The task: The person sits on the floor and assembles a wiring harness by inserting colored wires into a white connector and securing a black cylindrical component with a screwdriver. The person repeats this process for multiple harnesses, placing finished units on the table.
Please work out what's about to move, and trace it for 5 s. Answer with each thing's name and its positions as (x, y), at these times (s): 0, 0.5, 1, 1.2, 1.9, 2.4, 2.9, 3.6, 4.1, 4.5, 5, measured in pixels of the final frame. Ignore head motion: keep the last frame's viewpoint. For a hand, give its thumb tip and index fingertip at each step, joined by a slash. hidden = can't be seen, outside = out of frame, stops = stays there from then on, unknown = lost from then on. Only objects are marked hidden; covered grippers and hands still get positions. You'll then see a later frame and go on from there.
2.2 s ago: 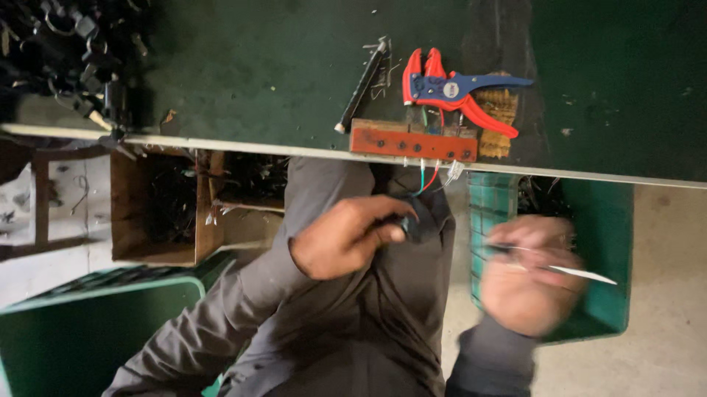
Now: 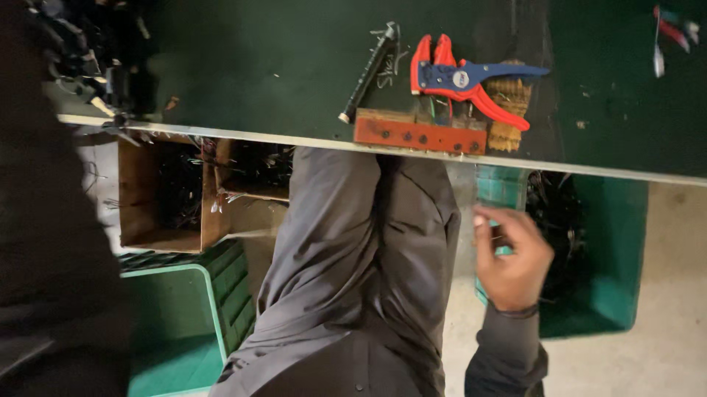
black ignition switch with wiring harness: hidden hidden (248, 95) (467, 242) (383, 221) (373, 220) (375, 184) (377, 181) (386, 181) stops
right hand: (484, 215)/(483, 207) (461, 216)/(460, 207) (451, 221)/(453, 199) (539, 214)/(505, 220) (414, 235)/(408, 231) (413, 231)/(417, 226) (419, 175)/(429, 180) (440, 172)/(442, 166) (437, 170)/(441, 170) (441, 167)/(441, 164) (443, 157)/(431, 173)

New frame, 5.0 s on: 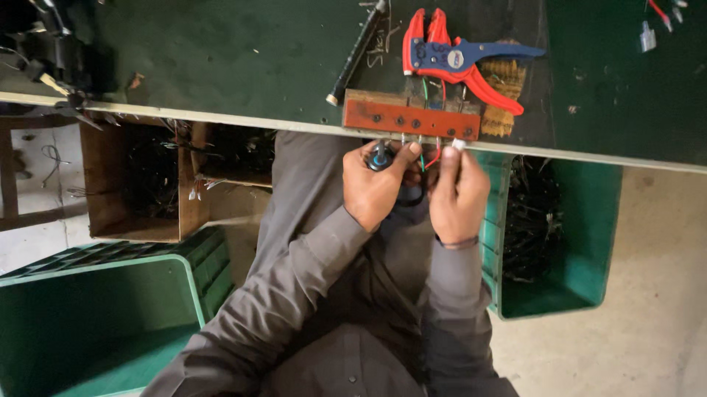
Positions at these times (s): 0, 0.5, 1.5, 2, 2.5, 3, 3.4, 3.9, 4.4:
black ignition switch with wiring harness: (389, 164) (388, 164) (414, 211) (413, 217) (406, 217) (413, 208) (414, 222) (661, 163) (577, 33)
black-headed keys on ring: hidden hidden (456, 219) (470, 223) (625, 221) (476, 222) (454, 239) hidden hidden
left hand: (416, 146)/(414, 158) (416, 146)/(410, 149) (439, 253)/(434, 223) (439, 252)/(444, 219) (421, 240)/(439, 213) (419, 225)/(438, 194) (422, 250)/(445, 215) (329, 96)/(352, 98) outside
right hand: (452, 144)/(438, 161) (422, 160)/(417, 157) (454, 227)/(463, 218) (469, 222)/(465, 210) (611, 235)/(578, 227) (474, 225)/(478, 224) (471, 220)/(453, 232) (519, 220)/(541, 193) (481, 183)/(483, 165)

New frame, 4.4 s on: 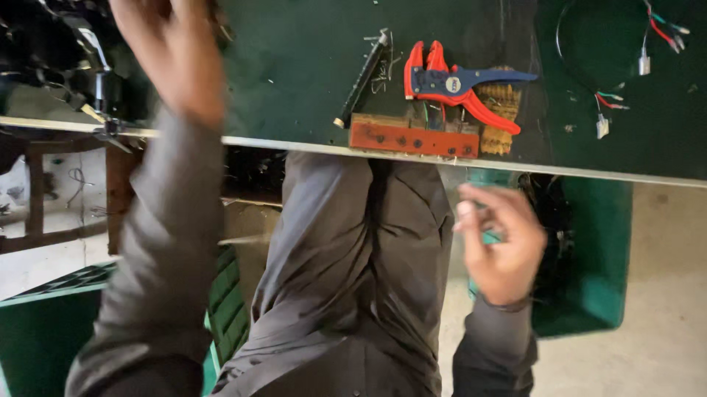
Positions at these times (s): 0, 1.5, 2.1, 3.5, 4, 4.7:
black ignition switch with wiring harness: hidden (371, 222) (374, 227) (371, 208) (363, 188) (361, 181)
left hand: (272, 32)/outside (400, 224)/(401, 215) (404, 233)/(407, 224) (400, 210)/(400, 206) (395, 178)/(392, 173) (392, 163)/(389, 159)
right hand: (469, 204)/(470, 186) (423, 241)/(423, 231) (426, 243)/(423, 232) (419, 200)/(418, 203) (411, 172)/(419, 182) (422, 180)/(429, 175)

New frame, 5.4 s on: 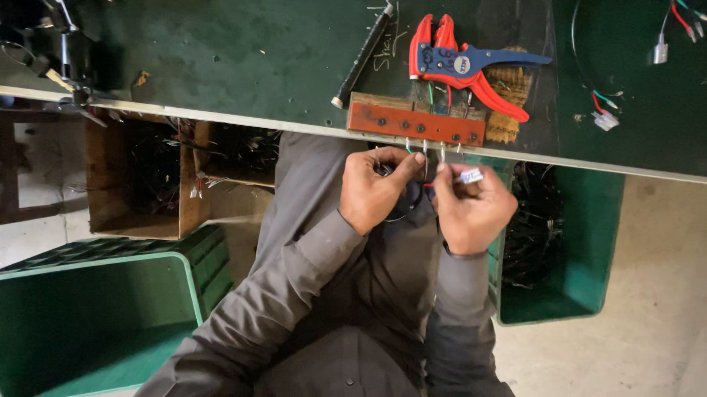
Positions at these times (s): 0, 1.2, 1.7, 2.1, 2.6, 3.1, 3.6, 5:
black ignition switch with wiring harness: (395, 181) (396, 183) (396, 185) (398, 184) (402, 189) (413, 239) (422, 240) (422, 235)
left hand: (418, 158)/(417, 169) (416, 154)/(414, 169) (414, 154)/(414, 163) (414, 155)/(413, 160) (419, 192)/(406, 176) (424, 269)/(434, 237) (425, 264)/(433, 240) (425, 261)/(449, 231)
right hand: (442, 166)/(448, 168) (448, 157)/(435, 169) (425, 167)/(423, 165) (426, 166)/(426, 165) (419, 163)/(415, 162) (461, 208)/(438, 206) (450, 260)/(452, 245) (482, 196)/(466, 180)

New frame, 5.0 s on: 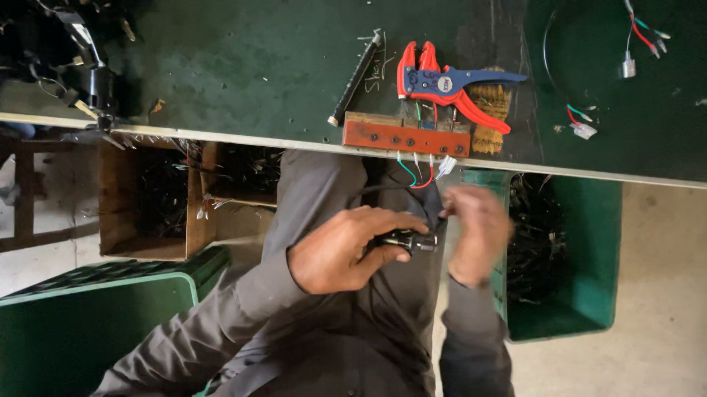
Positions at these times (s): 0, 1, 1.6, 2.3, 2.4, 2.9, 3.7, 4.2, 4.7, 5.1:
black ignition switch with wiring harness: (398, 236) (394, 243) (393, 244) (393, 245) (391, 241) (404, 243) (696, 9) (580, 66) stops
left hand: (402, 260)/(422, 231) (401, 260)/(418, 228) (401, 261)/(418, 229) (401, 265)/(420, 233) (398, 263)/(417, 230) (404, 264)/(421, 239) (353, 222)/(375, 221) unknown
right hand: (455, 200)/(442, 187) (425, 167)/(422, 168) (400, 164)/(398, 164) (407, 171)/(399, 169) (426, 186)/(417, 183) (428, 253)/(433, 259) (628, 125)/(656, 92) (421, 236)/(422, 229) (427, 231)/(428, 226) (504, 206)/(474, 204)

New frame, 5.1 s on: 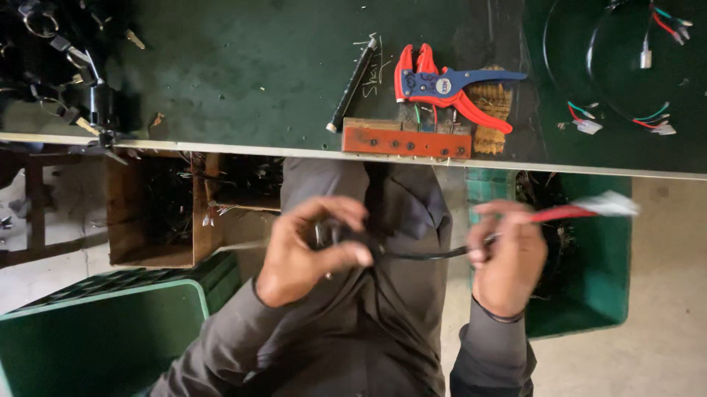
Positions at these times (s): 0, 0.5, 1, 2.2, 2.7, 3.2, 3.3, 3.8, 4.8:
black ignition switch with wiring harness: (387, 249) (377, 223) (373, 226) (369, 225) (373, 205) (375, 200) (375, 197) (386, 206) (385, 200)
left hand: (352, 250)/(346, 214) (401, 222)/(395, 217) (401, 218)/(410, 207) (392, 215)/(391, 212) (392, 187)/(393, 178) (392, 177)/(395, 180) (391, 174)/(394, 177) (402, 177)/(405, 192) (404, 175)/(402, 188)
right hand: (508, 212)/(477, 210) (402, 244)/(398, 233) (420, 230)/(418, 225) (400, 219)/(399, 221) (414, 181)/(420, 186) (410, 173)/(416, 180) (419, 173)/(417, 172) (429, 170)/(437, 162) (422, 179)/(430, 170)

